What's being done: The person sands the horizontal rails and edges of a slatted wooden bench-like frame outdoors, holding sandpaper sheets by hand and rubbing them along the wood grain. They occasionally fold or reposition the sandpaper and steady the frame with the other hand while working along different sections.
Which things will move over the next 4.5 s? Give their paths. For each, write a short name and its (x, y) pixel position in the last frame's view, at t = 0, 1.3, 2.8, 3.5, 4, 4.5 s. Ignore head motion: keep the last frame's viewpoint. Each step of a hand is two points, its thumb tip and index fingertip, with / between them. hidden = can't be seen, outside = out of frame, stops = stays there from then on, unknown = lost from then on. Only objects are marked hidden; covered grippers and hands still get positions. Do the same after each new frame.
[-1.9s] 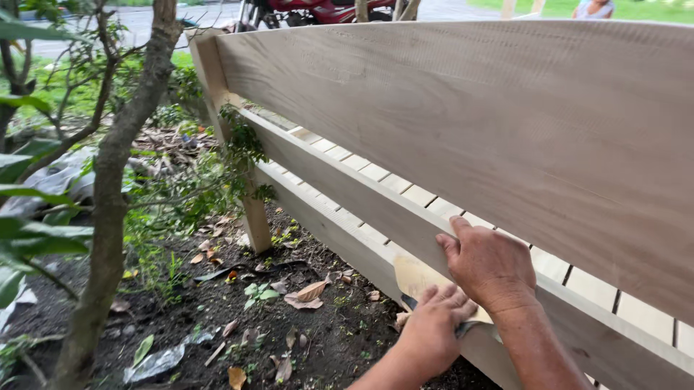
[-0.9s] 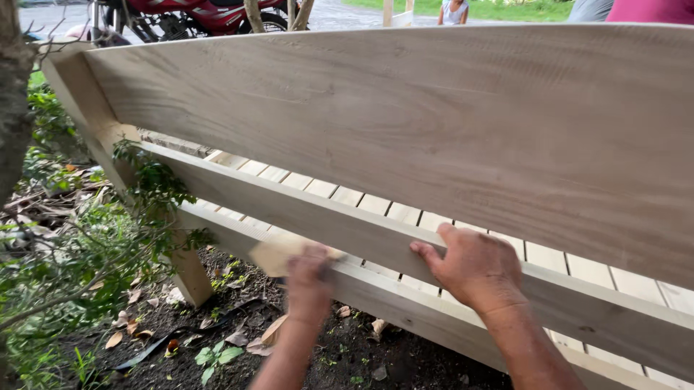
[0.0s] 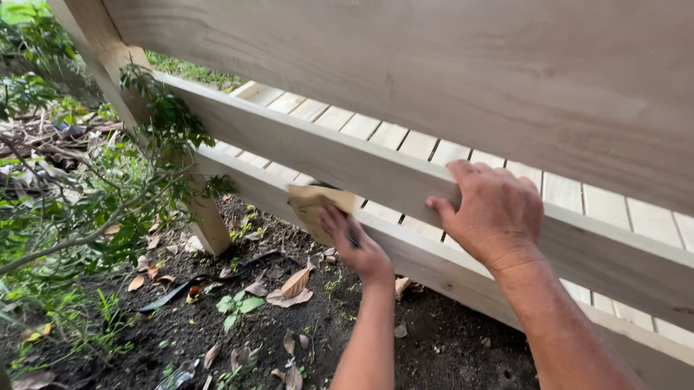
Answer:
tan and black sandpaper sheets: (323, 210) (378, 247) (431, 270) (445, 259) (504, 312) (502, 313)
left hand: (369, 230)/(351, 212) (411, 257)/(386, 237) (460, 288)/(449, 264) (460, 285)/(484, 276) (485, 336)/(520, 327) (455, 324)/(495, 339)
right hand: (428, 205)/(454, 176) (418, 208)/(454, 174) (421, 209)/(448, 179) (451, 221)/(483, 179) (491, 232)/(543, 213) (489, 230)/(543, 216)

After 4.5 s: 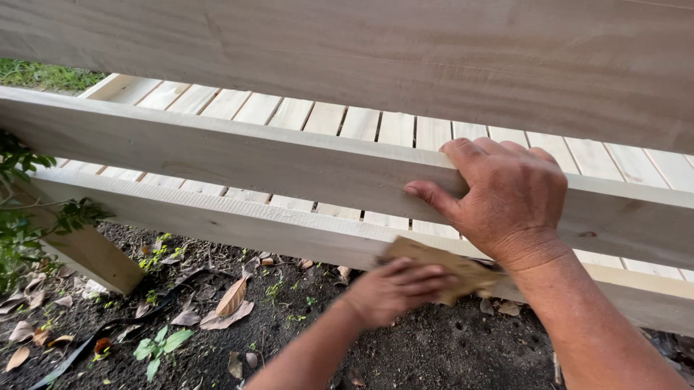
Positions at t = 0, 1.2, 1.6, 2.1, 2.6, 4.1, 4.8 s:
tan and black sandpaper sheets: (440, 270) (249, 219) (296, 254) (282, 260) (270, 259) (186, 233) (284, 234)
left hand: (399, 293)/(438, 298) (303, 231)/(304, 208) (325, 248)/(311, 242) (281, 261)/(296, 245) (273, 261)/(287, 246) (224, 225)/(227, 221) (319, 235)/(278, 227)

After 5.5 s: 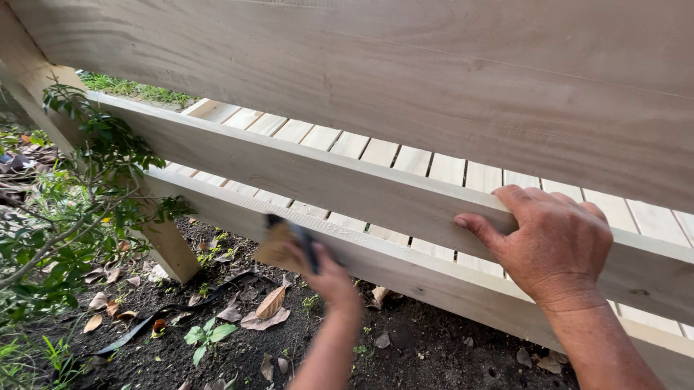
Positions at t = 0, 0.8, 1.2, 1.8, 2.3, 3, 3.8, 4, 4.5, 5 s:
tan and black sandpaper sheets: (287, 243) (254, 232) (174, 210) (167, 205) (210, 198) (373, 257) (270, 220) (312, 236) (294, 223) (353, 245)
left hand: (311, 242)/(286, 236) (281, 231)/(257, 229) (190, 198)/(201, 196) (191, 197)/(204, 200) (243, 198)/(214, 192) (431, 271)/(427, 240) (334, 230)/(336, 221) (349, 239)/(349, 234) (348, 235)/(346, 229) (402, 251)/(407, 248)
right hand: (456, 225)/(503, 207) (354, 218)/(390, 163) (308, 171)/(348, 163) (317, 168)/(356, 164) (310, 169)/(350, 166) (344, 182)/(361, 159) (413, 198)/(445, 191) stops

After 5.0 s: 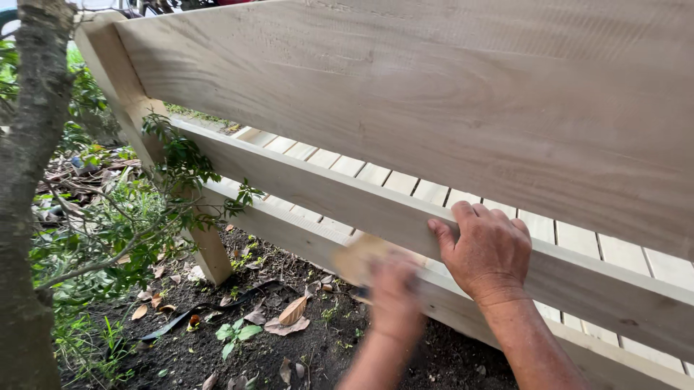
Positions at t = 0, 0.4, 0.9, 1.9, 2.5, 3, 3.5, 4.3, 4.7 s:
tan and black sandpaper sheets: (373, 263) (313, 236) (415, 273) (473, 301) (635, 367) outside (668, 317) outside (560, 297)
left hand: (417, 273)/(422, 270) (363, 247)/(367, 242) (449, 298)/(454, 288) (507, 333)/(521, 311) (594, 362)/(594, 363) (581, 319)/(571, 314) (549, 236)/(519, 255) (476, 209)/(460, 225) (475, 211)/(461, 226)
right hand: (429, 224)/(457, 221) (428, 225)/(456, 225) (469, 237)/(490, 223) (546, 282)/(537, 262) outside/(674, 374) outside (616, 319)/(652, 290) outside (542, 315)/(523, 280)

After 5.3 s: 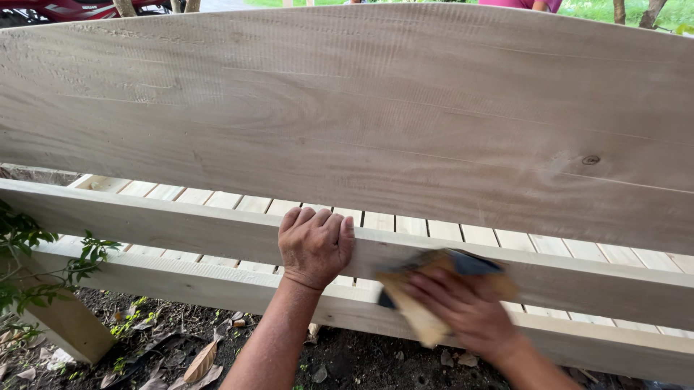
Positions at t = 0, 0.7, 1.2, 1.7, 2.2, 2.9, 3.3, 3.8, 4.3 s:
tan and black sandpaper sheets: (445, 288) (483, 304) (450, 295) (389, 282) (336, 271) (412, 289) (353, 276) (344, 271) (388, 265)
left hand: (348, 214)/(339, 230) (343, 213)/(335, 230) (290, 200)/(281, 220) (289, 202)/(284, 218) (288, 203)/(288, 216) (290, 205)/(289, 216) (289, 205)/(286, 220) (288, 202)/(284, 217) (283, 201)/(278, 220)
right hand: (437, 302)/(412, 287) (458, 316)/(435, 295) (424, 311)/(401, 288) (372, 310)/(346, 276) (341, 301)/(313, 272) (388, 311)/(366, 282) (354, 298)/(332, 275) (361, 295)/(339, 272) (390, 281)/(371, 261)

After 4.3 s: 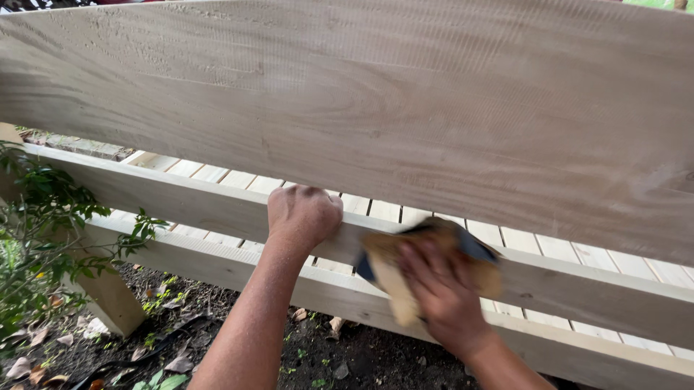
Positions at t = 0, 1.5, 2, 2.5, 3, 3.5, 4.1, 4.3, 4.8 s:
tan and black sandpaper sheets: (429, 269) (389, 274) (391, 271) (458, 279) (388, 257) (425, 264) (522, 280) (546, 284) (605, 301)
left hand: (329, 196)/(321, 215) (285, 183)/(285, 194) (284, 185)/(286, 195) (280, 185)/(277, 192) (340, 195)/(331, 203) (336, 195)/(328, 200) (337, 199)/(326, 197) (342, 199)/(326, 200) (486, 231)/(454, 245)
right hand: (430, 286)/(412, 263) (377, 296)/(356, 266) (377, 288)/(357, 260) (437, 302)/(426, 272) (399, 282)/(378, 258) (423, 288)/(410, 264) (514, 305)/(514, 273) (519, 302)/(526, 277) (569, 316)/(593, 290)

